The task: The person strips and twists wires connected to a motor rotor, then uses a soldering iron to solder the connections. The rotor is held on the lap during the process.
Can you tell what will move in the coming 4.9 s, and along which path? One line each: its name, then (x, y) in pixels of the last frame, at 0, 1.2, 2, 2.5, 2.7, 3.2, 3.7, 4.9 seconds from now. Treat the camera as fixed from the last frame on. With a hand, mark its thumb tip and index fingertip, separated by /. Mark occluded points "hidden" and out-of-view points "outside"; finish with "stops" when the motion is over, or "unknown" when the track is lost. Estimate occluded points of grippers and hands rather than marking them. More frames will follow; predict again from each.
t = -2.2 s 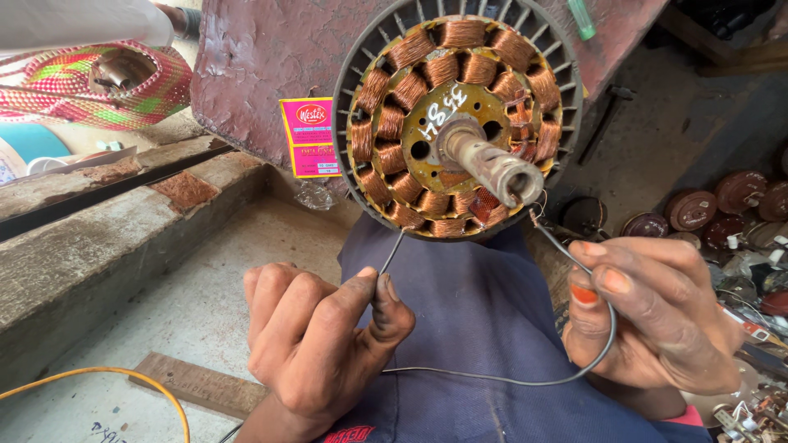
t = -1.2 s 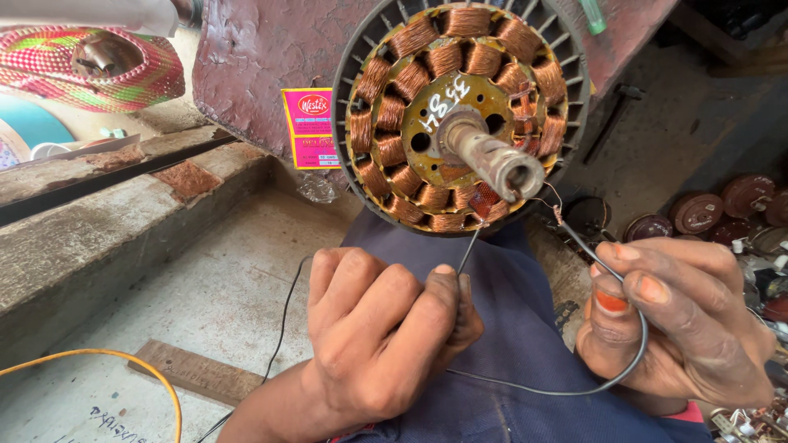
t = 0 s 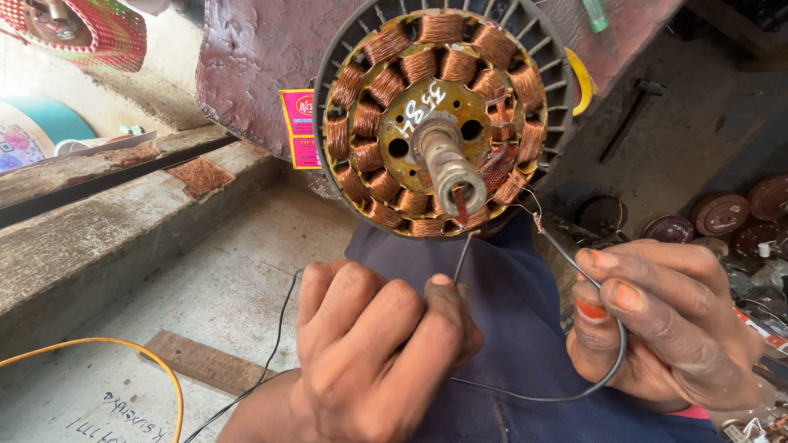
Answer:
black test lead wire: (459, 268) (444, 266) (437, 264) (438, 264) (438, 265) (442, 266) (442, 265) (417, 273)
black test lead wire: (596, 388) (590, 405) (610, 409) (596, 314) (602, 316) (600, 322) (600, 312) (601, 310)
left hand: (436, 269)/(446, 285) (424, 275)/(431, 284) (430, 274)/(418, 275) (427, 274)/(417, 277) (429, 273)/(421, 279) (430, 276)/(423, 277) (429, 276)/(422, 278) (399, 286)/(401, 286)
right hand: (583, 284)/(612, 278) (575, 303)/(609, 290) (621, 303)/(677, 299) (598, 213)/(632, 201) (603, 223)/(636, 211) (593, 225)/(627, 205) (591, 214)/(626, 194) (591, 213)/(628, 192)

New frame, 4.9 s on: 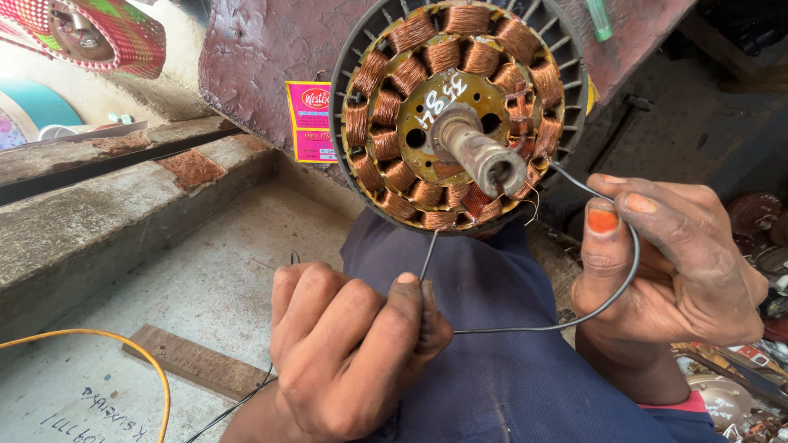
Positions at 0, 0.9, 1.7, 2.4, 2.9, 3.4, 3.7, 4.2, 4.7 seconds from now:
black test lead wire: (426, 266) (433, 265) (453, 259) (455, 259) (442, 270) (439, 265) (441, 264) (456, 259) (455, 259)
left hand: (406, 279)/(411, 278) (415, 269)/(423, 286) (436, 266)/(441, 281) (439, 265)/(441, 277) (427, 274)/(434, 288) (423, 269)/(430, 290) (426, 269)/(433, 290) (444, 265)/(447, 279) (443, 267)/(446, 279)

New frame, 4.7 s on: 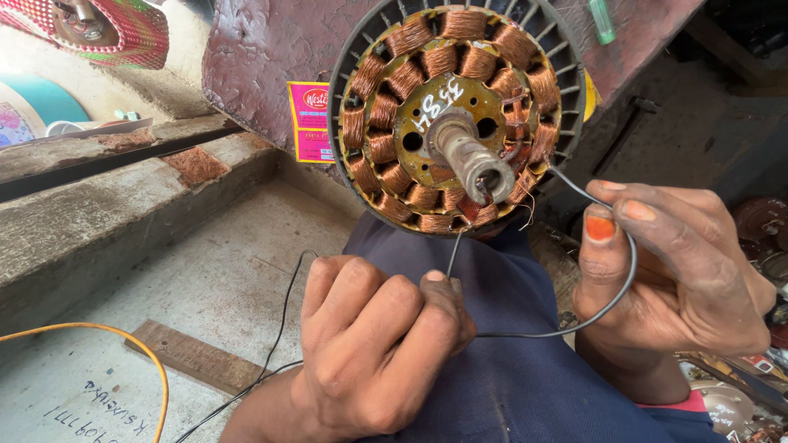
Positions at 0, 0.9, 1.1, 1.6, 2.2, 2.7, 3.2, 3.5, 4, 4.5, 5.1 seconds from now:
black test lead wire: (451, 262) (454, 261) (454, 262) (475, 248) (488, 236) (488, 237) (383, 342) (297, 316) (260, 353) (262, 356) (242, 333)
black test lead wire: (601, 313) (602, 309) (603, 308) (605, 307) (604, 308) (600, 316) (509, 369) (362, 349) (262, 364) (264, 360) (244, 335)
left hand: (439, 270)/(441, 283) (442, 269)/(442, 281) (438, 269)/(443, 282) (463, 254)/(461, 280) (481, 246)/(476, 282) (484, 250)/(474, 287) (379, 344)/(369, 332) (322, 306)/(318, 292) (276, 253)/(274, 262) (281, 233)/(282, 240) (288, 217)/(286, 225)
right hand: (594, 218)/(632, 199) (592, 212)/(627, 202) (594, 211)/(628, 198) (597, 213)/(629, 199) (594, 222)/(625, 204) (598, 237)/(630, 221) (531, 346)/(547, 331) (378, 325)/(376, 310) (622, 187)/(611, 180) (563, 183)/(533, 175) (474, 173)/(489, 152)

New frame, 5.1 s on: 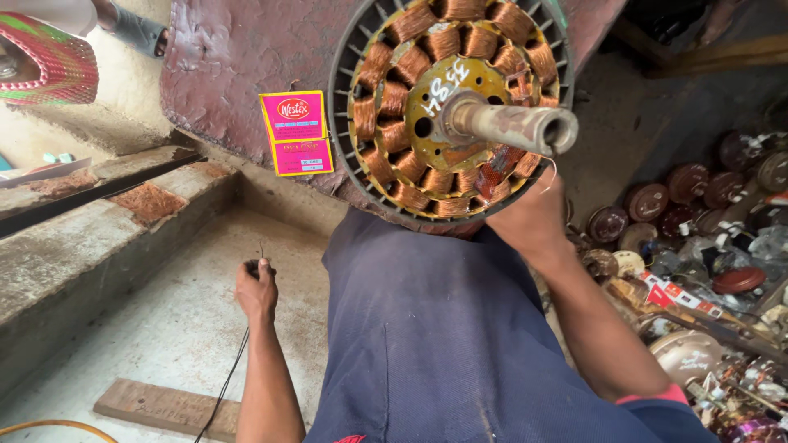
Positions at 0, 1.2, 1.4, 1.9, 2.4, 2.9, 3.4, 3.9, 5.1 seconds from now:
black test lead wire: (230, 369) (221, 278) stops
black test lead wire: (233, 370) (225, 279) stops
small piece of sandpaper: hidden (521, 184) (516, 182) hidden hidden hidden hidden (528, 167) hidden
left hand: (263, 238)/(261, 247) (327, 224)/(264, 208) (494, 232)/(424, 117) (490, 214)/(471, 80) (504, 213)/(473, 93) (495, 217)/(466, 97) (480, 210)/(460, 93) (479, 210)/(462, 92) (488, 215)/(460, 99)
right hand: (457, 163)/(470, 140) (535, 198)/(562, 182) (529, 192)/(554, 175) (518, 193)/(549, 165) (528, 200)/(553, 184) (519, 200)/(545, 190) (515, 201)/(536, 198) (535, 189)/(553, 182) (532, 205)/(546, 198)

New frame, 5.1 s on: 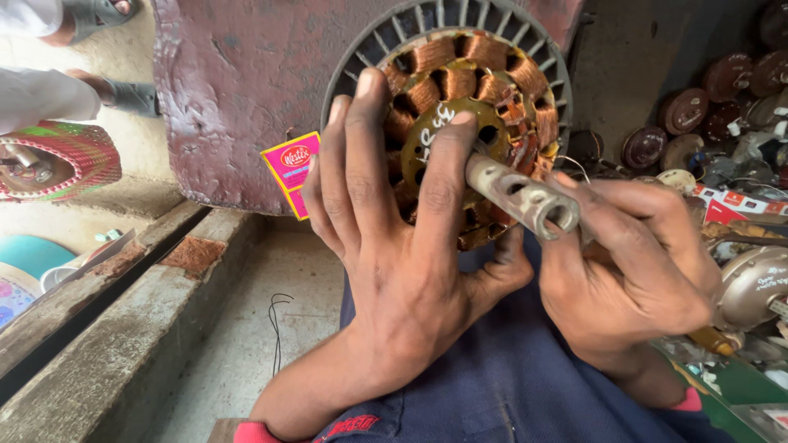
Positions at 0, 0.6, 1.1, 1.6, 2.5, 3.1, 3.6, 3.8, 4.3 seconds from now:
small piece of sandpaper: hidden hidden (628, 217) hidden hidden hidden (553, 259) (547, 250) hidden
left hand: (515, 219)/(457, 121) (520, 222)/(459, 123) (526, 229)/(460, 127) (534, 223)/(454, 126) (531, 227)/(458, 128) (525, 218)/(453, 123) (541, 232)/(450, 124) (541, 230)/(450, 122) (524, 219)/(460, 126)
right hand: (559, 193)/(572, 185) (554, 215)/(582, 194) (641, 219)/(672, 219) (529, 214)/(558, 189) (540, 215)/(572, 193) (534, 208)/(562, 192) (562, 276)/(574, 243) (559, 266)/(562, 230) (559, 245)/(583, 225)

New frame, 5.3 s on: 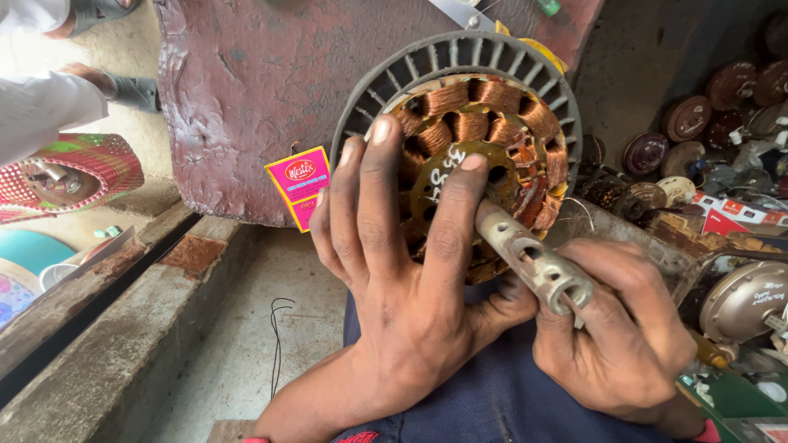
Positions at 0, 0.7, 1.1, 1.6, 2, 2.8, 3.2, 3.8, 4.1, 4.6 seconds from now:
small piece of sandpaper: hidden hidden (523, 249) (520, 252) (575, 259) (617, 246) (597, 239) (545, 244) hidden hidden
left hand: (554, 265)/(472, 161) (550, 281)/(462, 168) (547, 274)/(463, 169) (537, 264)/(463, 169) (538, 269)/(456, 163) (521, 243)/(475, 147) (522, 250)/(479, 146) (529, 248)/(481, 150) (543, 251)/(477, 154) (545, 255)/(472, 159)
right hand: (543, 266)/(557, 250) (525, 271)/(539, 252) (525, 268)/(548, 240) (530, 260)/(541, 238) (599, 280)/(586, 244) (607, 255)/(641, 233) (594, 247)/(623, 237) (553, 246)/(574, 243) (542, 257)/(570, 250) (538, 256)/(568, 250)

